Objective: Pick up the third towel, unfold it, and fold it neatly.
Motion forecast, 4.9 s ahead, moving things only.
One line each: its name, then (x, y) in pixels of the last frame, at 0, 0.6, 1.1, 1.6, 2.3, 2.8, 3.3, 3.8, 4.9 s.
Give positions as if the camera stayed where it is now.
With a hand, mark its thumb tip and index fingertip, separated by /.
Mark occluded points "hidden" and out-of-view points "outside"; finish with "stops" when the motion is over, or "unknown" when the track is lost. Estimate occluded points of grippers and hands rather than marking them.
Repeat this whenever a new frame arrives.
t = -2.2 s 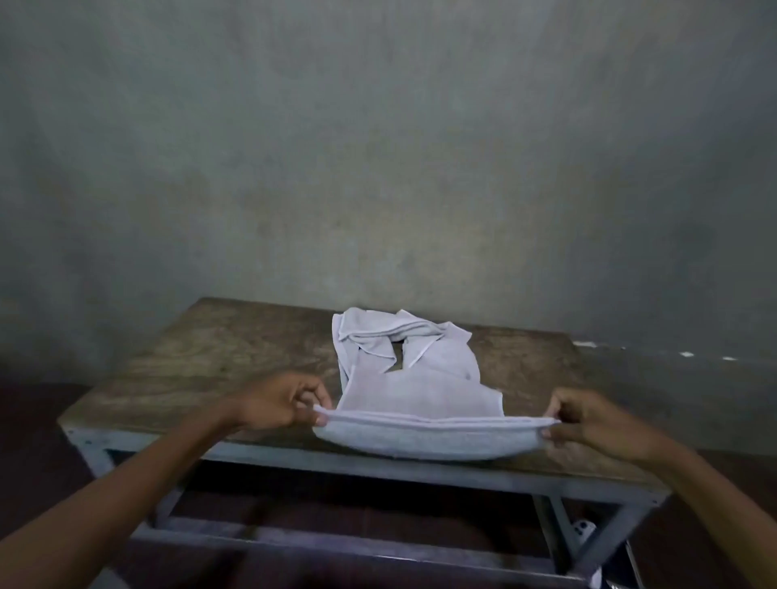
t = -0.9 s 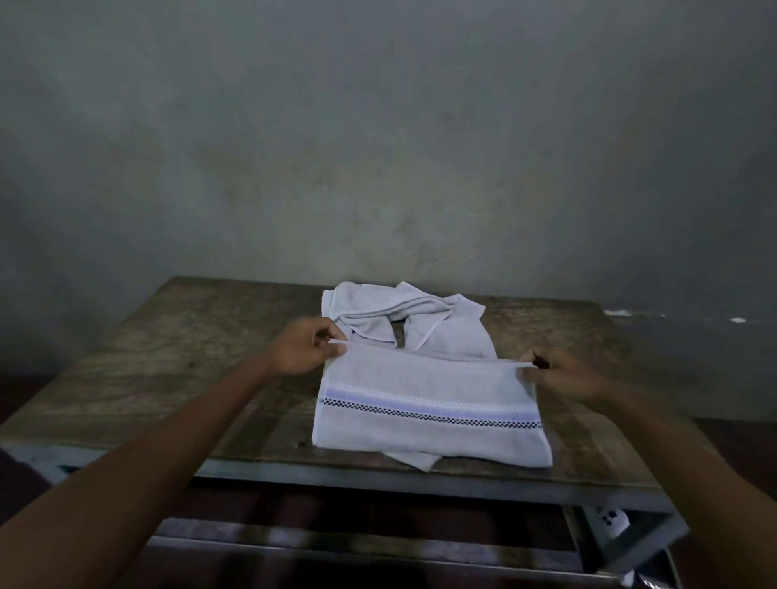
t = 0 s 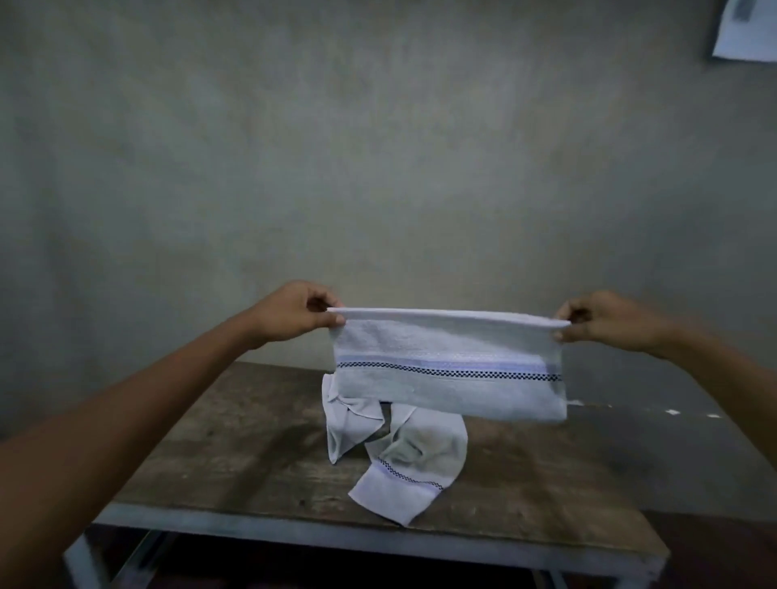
white towel with checkered stripe: (449, 362) (471, 415) (465, 476) (456, 478) (435, 480) (448, 471) (494, 462) (517, 485) (517, 493)
left hand: (344, 325)/(346, 321) (385, 405)/(387, 398) (389, 499)/(385, 497) (407, 478)/(392, 445) (382, 476)/(370, 487) (395, 456)/(387, 453) (512, 501)/(517, 491) (506, 472)/(512, 462) (486, 449)/(480, 455)
right hand: (557, 347)/(560, 347) (570, 426)/(571, 420) (556, 514)/(563, 525) (500, 488)/(506, 463) (387, 432)/(381, 425) (423, 406)/(417, 407) (516, 441)/(515, 432) (522, 453)/(527, 454) (520, 480)/(525, 458)

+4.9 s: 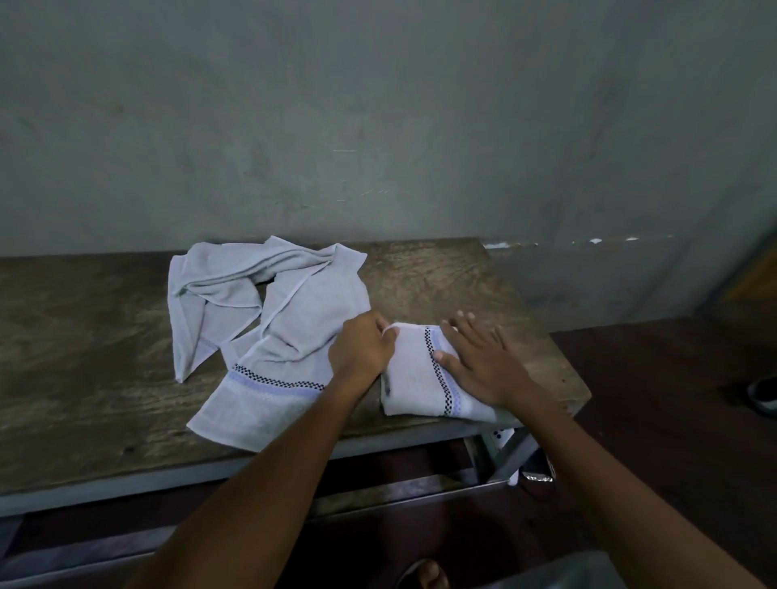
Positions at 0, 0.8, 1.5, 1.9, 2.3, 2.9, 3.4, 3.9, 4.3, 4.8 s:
left hand: (395, 323)/(389, 330) (403, 414)/(400, 411) (392, 409)/(398, 416) (385, 409)/(381, 408) (369, 371)/(358, 395) (460, 340)/(454, 314) (466, 342)/(453, 318) stops
right hand: (435, 355)/(444, 322) (399, 369)/(396, 333) (389, 358)/(380, 324) (392, 356)/(388, 320) (444, 316)/(435, 303) (483, 395)/(477, 383) (472, 403)/(473, 405) (481, 387)/(477, 375) (475, 394)/(474, 384) (471, 383)/(473, 403)

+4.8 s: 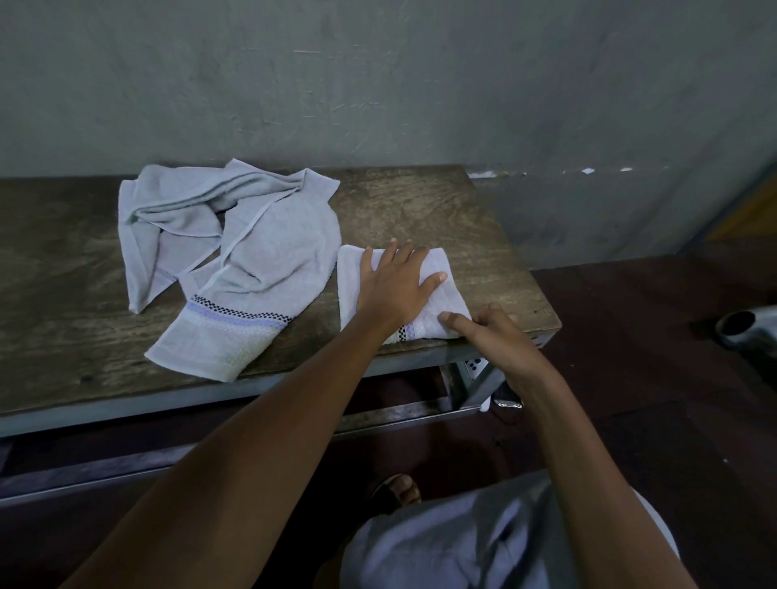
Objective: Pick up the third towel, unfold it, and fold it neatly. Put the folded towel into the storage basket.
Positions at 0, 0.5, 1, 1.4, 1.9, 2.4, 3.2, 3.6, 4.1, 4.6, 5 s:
white towel with checkered stripe: (402, 294) (402, 294) (395, 294) (391, 300) (294, 268) outside outside outside outside outside outside
left hand: (438, 271)/(425, 245) (384, 281)/(375, 253) (363, 290)/(339, 259) (356, 285)/(330, 256) (231, 258)/(197, 232) outside outside outside outside outside outside
right hand: (438, 312)/(441, 333) (428, 269)/(435, 248) (425, 284)/(446, 276) (420, 295)/(428, 300) (338, 244)/(349, 228) outside outside outside outside outside outside

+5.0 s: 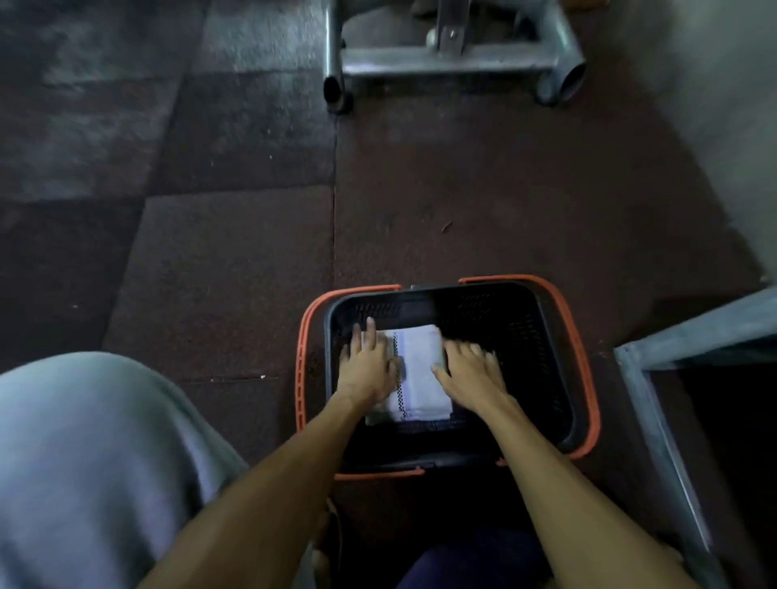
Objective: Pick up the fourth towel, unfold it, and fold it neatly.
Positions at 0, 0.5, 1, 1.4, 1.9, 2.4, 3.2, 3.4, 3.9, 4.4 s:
left hand: (393, 357)/(381, 332) (621, 380)/(572, 350) unknown
right hand: (435, 362)/(447, 337) (721, 433)/(731, 430) unknown

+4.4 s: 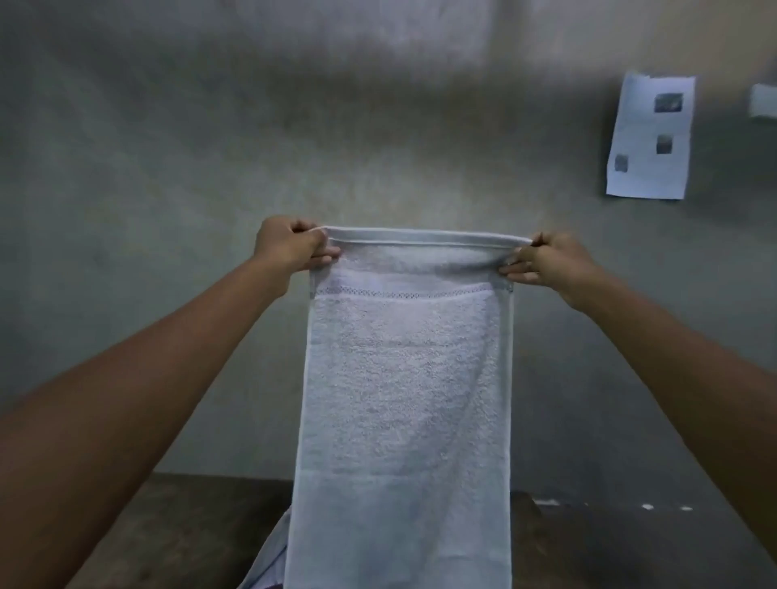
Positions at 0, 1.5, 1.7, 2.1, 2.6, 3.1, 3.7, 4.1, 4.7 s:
white towel with checkered stripe: (407, 413) (390, 580) (389, 582) (389, 584) (393, 562) (411, 465) (408, 486) (395, 572) outside
left hand: (323, 231)/(322, 233) outside outside outside (302, 575)/(305, 568) (311, 358)/(312, 358) (307, 395)/(307, 402) (300, 468)/(302, 471) (301, 576)/(308, 571)
right hand: (518, 256)/(524, 251) outside outside outside (487, 582)/(482, 575) (512, 367)/(516, 373) (516, 388)/(518, 399) (483, 456)/(484, 464) (481, 565)/(475, 567)

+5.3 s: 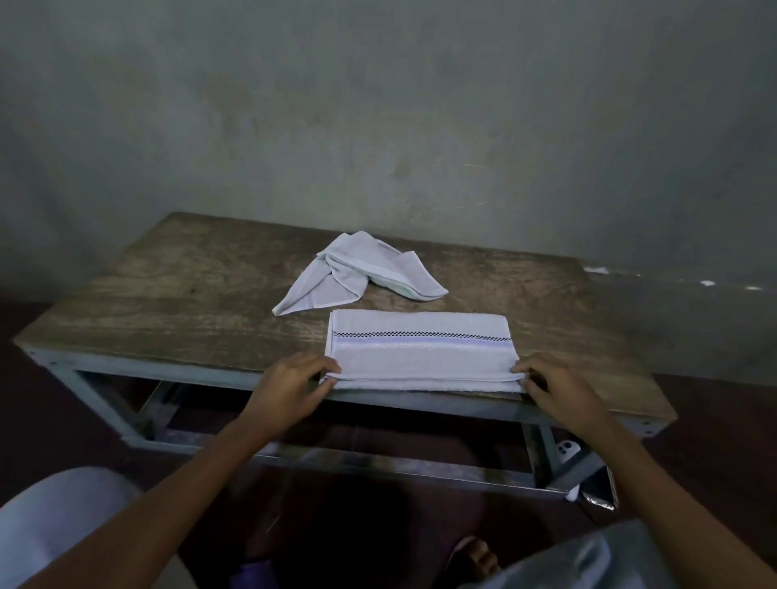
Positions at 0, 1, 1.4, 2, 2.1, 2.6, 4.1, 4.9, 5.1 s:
white towel with checkered stripe: (421, 350) (440, 289) (438, 250) (441, 352) (440, 348) (434, 348) (400, 327) (403, 350) (412, 362)
left hand: (335, 382)/(338, 373) (340, 230)/(338, 235) (326, 212)/(326, 217) (363, 296)/(361, 301) (368, 291)/(365, 284) (380, 334)/(362, 305) (380, 329)/(370, 341) (355, 350)/(341, 355) (364, 328)/(360, 328)
right hand: (524, 384)/(513, 373) (555, 257)/(547, 259) (567, 232)/(563, 238) (529, 311)/(529, 325) (521, 311)/(520, 320) (485, 343)/(494, 316) (402, 276)/(393, 274) (376, 307)/(380, 311) (423, 318)/(429, 328)

